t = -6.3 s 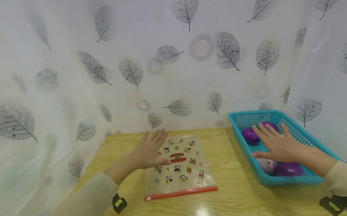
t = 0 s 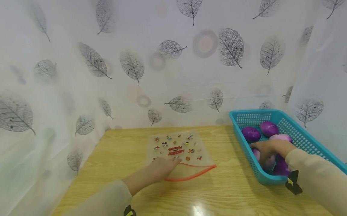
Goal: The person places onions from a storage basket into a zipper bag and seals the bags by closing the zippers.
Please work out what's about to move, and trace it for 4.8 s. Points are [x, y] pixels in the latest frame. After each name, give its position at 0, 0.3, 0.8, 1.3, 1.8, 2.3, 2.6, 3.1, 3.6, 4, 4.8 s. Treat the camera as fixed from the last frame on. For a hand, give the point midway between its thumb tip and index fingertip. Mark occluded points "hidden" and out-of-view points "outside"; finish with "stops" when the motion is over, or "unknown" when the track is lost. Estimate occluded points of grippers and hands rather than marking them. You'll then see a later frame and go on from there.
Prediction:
clear zipper bag with red zip and cartoon print: [179, 155] [179, 153] [180, 151] [181, 148] [182, 145] [182, 142] [183, 142] [184, 139] [183, 139] [182, 135] [179, 133]
purple and white onion: hidden [263, 155] [265, 150] [262, 144] [257, 136] [249, 130] [244, 126] [231, 124] [219, 123] [211, 120] [199, 115]
left hand: [175, 164] [174, 160] [176, 153] [176, 146] [176, 143] [177, 137] [179, 135] [180, 131] [180, 125] [181, 121] [180, 116]

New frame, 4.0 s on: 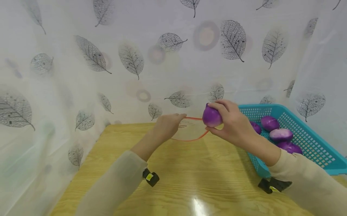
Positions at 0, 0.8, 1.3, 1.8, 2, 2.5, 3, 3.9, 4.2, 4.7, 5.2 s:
clear zipper bag with red zip and cartoon print: [183, 131] [179, 128] [177, 127] [173, 127] stops
purple and white onion: [213, 116] [200, 111] [195, 109] [190, 111] [188, 111] [185, 111] [178, 138] stops
left hand: [182, 117] [181, 112] [180, 109] [179, 107] [178, 107] [177, 106] [174, 106] [171, 103] stops
right hand: [208, 117] [195, 113] [190, 110] [185, 112] [183, 113] [180, 110] [183, 107] [194, 100] [197, 98] [203, 98] [208, 99]

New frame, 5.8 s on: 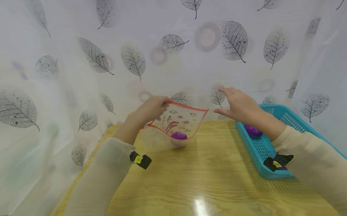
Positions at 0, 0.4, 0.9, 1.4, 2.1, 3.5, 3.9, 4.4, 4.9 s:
right hand: [216, 99] [222, 100] [230, 99] [237, 104] [245, 111] [253, 116] [255, 117] [255, 119] [254, 124]

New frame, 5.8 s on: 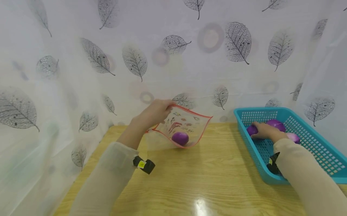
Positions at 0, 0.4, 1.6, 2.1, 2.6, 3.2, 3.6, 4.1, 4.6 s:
purple and white onion: [254, 131] [253, 132] hidden hidden [261, 137] [261, 132] [262, 130] [262, 128] [263, 126]

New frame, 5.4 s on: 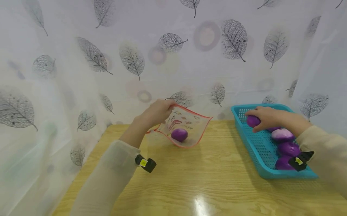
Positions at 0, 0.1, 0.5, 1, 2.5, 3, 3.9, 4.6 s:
clear zipper bag with red zip and cartoon print: [178, 127] [178, 127] [178, 127] [178, 127] [174, 128] [168, 129] [169, 131] [173, 130]
purple and white onion: [254, 121] [253, 120] [246, 120] [235, 120] [197, 114] [182, 123] [183, 137] [183, 137]
right hand: [249, 124] [248, 124] [241, 124] [229, 123] [189, 119] [175, 124] [171, 116] [178, 111]

